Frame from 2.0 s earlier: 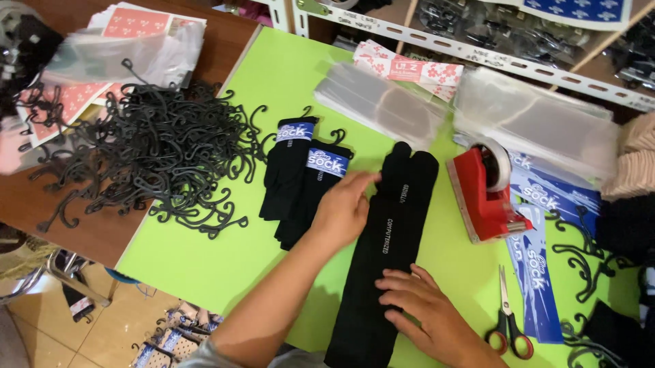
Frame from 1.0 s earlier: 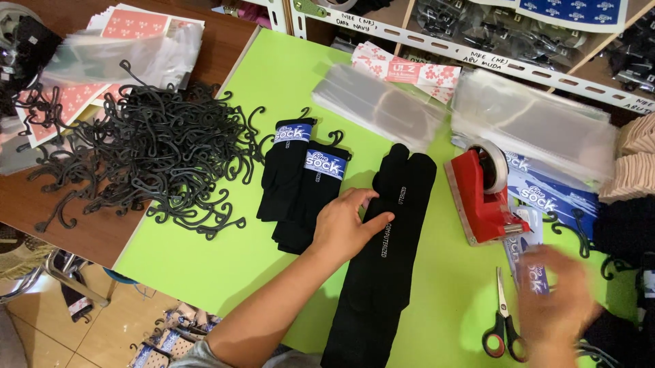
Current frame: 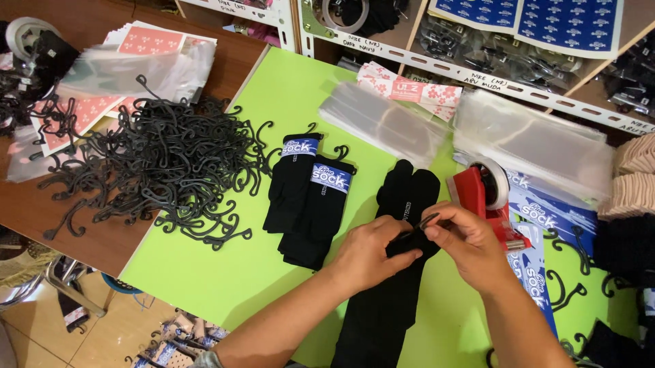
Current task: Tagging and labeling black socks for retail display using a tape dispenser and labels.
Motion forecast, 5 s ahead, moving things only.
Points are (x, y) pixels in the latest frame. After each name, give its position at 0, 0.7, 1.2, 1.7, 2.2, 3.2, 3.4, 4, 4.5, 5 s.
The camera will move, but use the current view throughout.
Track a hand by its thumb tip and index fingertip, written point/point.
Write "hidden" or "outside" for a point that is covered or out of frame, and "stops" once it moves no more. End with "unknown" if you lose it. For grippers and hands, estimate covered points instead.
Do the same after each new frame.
pair of black socks: (390, 274) (393, 277) (396, 287) (394, 285) (387, 263) (387, 269) (387, 269) (430, 240) (397, 244) (394, 239)
black plastic hanger hook: (422, 225) (446, 236) (414, 258) (420, 245) (414, 208) (414, 208) (414, 208) (458, 297) (385, 311) (381, 312)
blue paper sock label: (534, 278) (534, 278) (534, 278) (534, 278) (527, 272) (403, 237) (398, 239) (428, 214) (387, 270) (391, 270)
left hand: (416, 251)/(411, 227) (411, 253)/(407, 231) (422, 263)/(424, 243) (418, 258)/(416, 240) (385, 230)/(377, 198) (352, 222)/(358, 204) (373, 233)/(372, 224) (384, 233)/(408, 219) (375, 282)/(380, 272) (385, 279)/(393, 260)
right hand: (426, 229)/(425, 225) (479, 242)/(485, 212) (431, 262)/(416, 248) (444, 245)/(427, 235) (515, 267)/(542, 258) (437, 247)/(435, 239) (424, 251)/(420, 241) (469, 249)/(467, 254) (424, 279)/(412, 271) (400, 276)/(395, 257)

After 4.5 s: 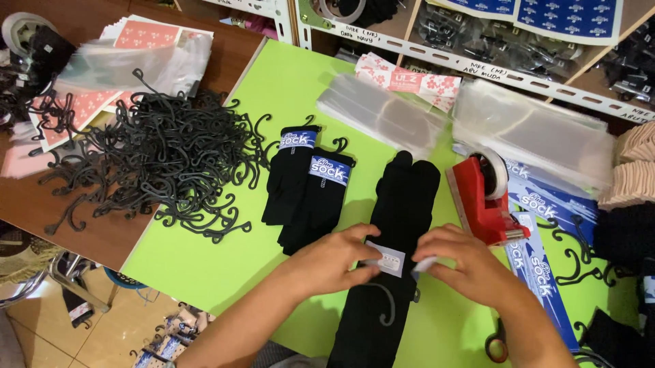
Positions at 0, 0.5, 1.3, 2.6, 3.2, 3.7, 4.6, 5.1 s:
pair of black socks: (397, 235) (394, 230) (398, 234) (401, 257) (316, 192) (309, 190) stops
pair of black socks: hidden hidden hidden (380, 306) (394, 232) (395, 225) (391, 255) (384, 253)
black plastic hanger hook: (385, 302) (381, 302) (379, 304) (414, 278) (326, 130) stops
blue paper sock label: (387, 260) (391, 260) (391, 265) (393, 245) (318, 156) stops
left hand: (375, 272)/(380, 263) (385, 269)/(392, 250) (381, 275)/(394, 256) (361, 268)/(384, 224) (312, 179)/(296, 153) (403, 272)/(408, 231) (402, 272)/(413, 241) (380, 228)/(374, 212)
right hand: (424, 269)/(412, 261) (400, 267)/(396, 248) (518, 225)/(514, 223) (441, 256)/(423, 236) (425, 173)/(427, 162) (426, 168)/(429, 147) (560, 250)/(549, 237) (527, 236)/(511, 198)

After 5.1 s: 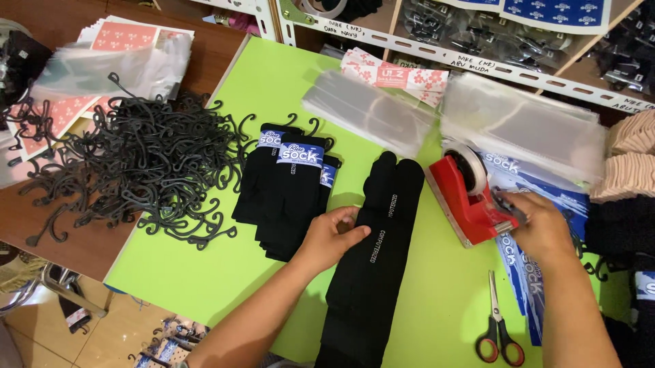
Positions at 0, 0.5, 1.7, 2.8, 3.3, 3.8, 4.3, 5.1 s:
pair of black socks: (370, 256) (364, 263) (374, 261) (372, 266) (372, 266) (369, 276) (378, 243) (380, 243)
black plastic hanger hook: (509, 208) (369, 265) (403, 212) (403, 212) (403, 212) (400, 221) (367, 311) (367, 318)
blue paper sock label: hidden (527, 273) (527, 273) (436, 286) (384, 246) (383, 247) (377, 263) (378, 276)
left hand: (367, 230)/(361, 212) (372, 222)/(365, 216) (370, 241)/(357, 228) (402, 320)/(404, 274) (347, 239)/(359, 231) (369, 246)/(361, 219) (352, 272)/(368, 263) (368, 288)/(379, 268)
right hand: (518, 231)/(501, 193) (386, 291)/(385, 259) (556, 228)/(553, 220) (454, 287)/(447, 275) (414, 254)/(407, 245) (407, 249)/(413, 232) (409, 296)/(400, 282) (389, 278)/(387, 267)

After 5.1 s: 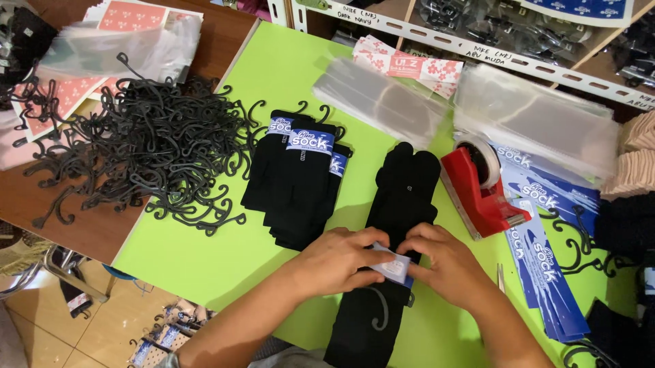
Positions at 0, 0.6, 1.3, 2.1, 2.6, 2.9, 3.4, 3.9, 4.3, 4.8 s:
pair of black socks: (399, 231) (401, 232) (401, 232) (396, 233) (403, 239) (343, 187) (292, 178) stops
pair of black socks: hidden hidden hidden hidden hidden (391, 245) (395, 228) (388, 261) (382, 264) (383, 260)
black plastic hanger hook: (381, 307) (379, 305) (379, 306) (382, 309) (416, 317) (359, 213) (300, 105) stops
blue paper sock label: (392, 266) (393, 268) (392, 267) (390, 267) (400, 256) (352, 147) (294, 137) stops
left hand: (381, 277)/(393, 257) (379, 273)/(392, 255) (380, 275)/(391, 255) (380, 276)/(393, 255) (363, 232)/(390, 236) (326, 179)/(325, 162) (371, 211)/(364, 170) (370, 209)/(392, 201) (404, 272)/(412, 232) (379, 217)/(384, 191)
right hand: (400, 268)/(398, 257) (528, 228)/(531, 226) (505, 240)/(505, 235) (407, 266)/(405, 217) (442, 269)/(424, 256) (438, 158)/(432, 145) (430, 156)/(426, 145) (395, 308)/(383, 296) (562, 258)/(549, 245) (600, 229)/(602, 222)

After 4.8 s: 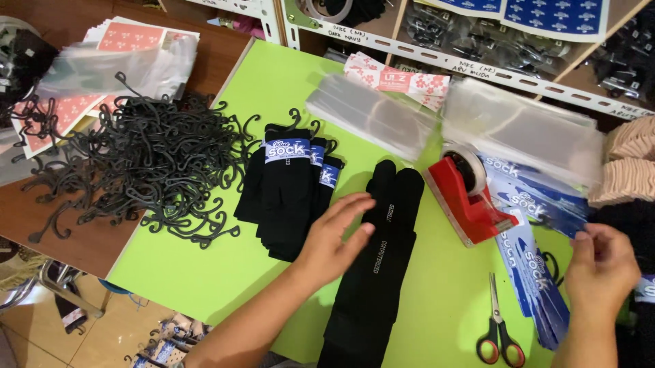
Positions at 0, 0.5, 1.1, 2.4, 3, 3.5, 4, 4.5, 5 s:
pair of black socks: (374, 268) (372, 274) (376, 279) (376, 268) (376, 268) (378, 271) (388, 241) stops
black plastic hanger hook: hidden (448, 237) (422, 240) (400, 215) (400, 215) (402, 219) (368, 303) (373, 305) (371, 307)
blue paper sock label: hidden (532, 273) (532, 273) (551, 248) (387, 245) (386, 246) (377, 262) (381, 264) (383, 271)
left hand: (369, 226)/(374, 201) (401, 240)/(399, 212) (408, 257)/(403, 235) (357, 233)/(356, 213) (347, 235)/(360, 229) (369, 245)/(364, 216) (344, 269)/(370, 262) (363, 269)/(370, 245) (372, 280)/(380, 261)
right hand: (587, 235)/(588, 228) (446, 243)/(443, 237) (438, 242)/(437, 235) (563, 245)/(567, 238) (414, 257)/(407, 249) (405, 254)/(406, 238) (420, 299)/(409, 283) (388, 280)/(385, 258) (495, 222)/(507, 208)

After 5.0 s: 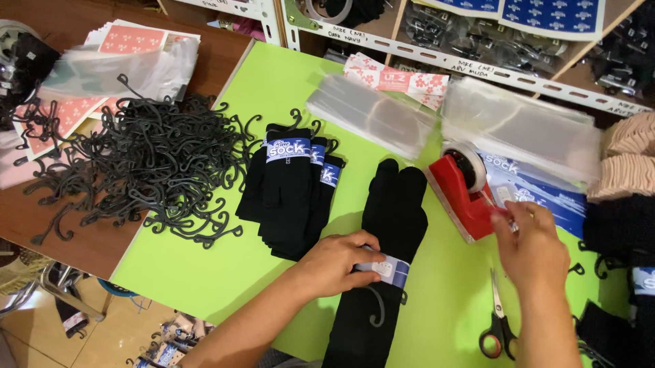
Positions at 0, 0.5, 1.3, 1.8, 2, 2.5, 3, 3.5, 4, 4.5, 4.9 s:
pair of black socks: (391, 235) (392, 235) (389, 232) (389, 235) (396, 238) (375, 242) (376, 252) (371, 259) (371, 260) (374, 255) (379, 262)
black plastic hanger hook: (376, 305) (375, 306) (377, 303) (381, 303) (382, 262) (384, 177) (390, 181) (398, 187) (403, 189) (403, 189) (415, 196)
blue paper sock label: (387, 269) (385, 270) (386, 266) (382, 264) (396, 239) (379, 207) (390, 214) (394, 218) (395, 224) (384, 217) (382, 233)
left hand: (376, 278)/(384, 259) (373, 279)/(385, 261) (379, 267)/(388, 249) (352, 234)/(371, 238) (382, 283)/(378, 208) (354, 233)/(353, 211) (385, 235)/(394, 214) (388, 232)/(400, 219) (387, 242)/(402, 226) (378, 242)/(341, 190) (373, 258)/(370, 224)
right hand: (497, 220)/(508, 206) (501, 239)/(499, 236) (417, 285)/(402, 279) (409, 282)/(392, 264) (435, 246)/(428, 234) (402, 259)/(397, 241) (395, 292)/(390, 274) (377, 282)/(380, 275) (368, 294)/(365, 284) (399, 225)/(407, 204) (410, 229)/(418, 210)

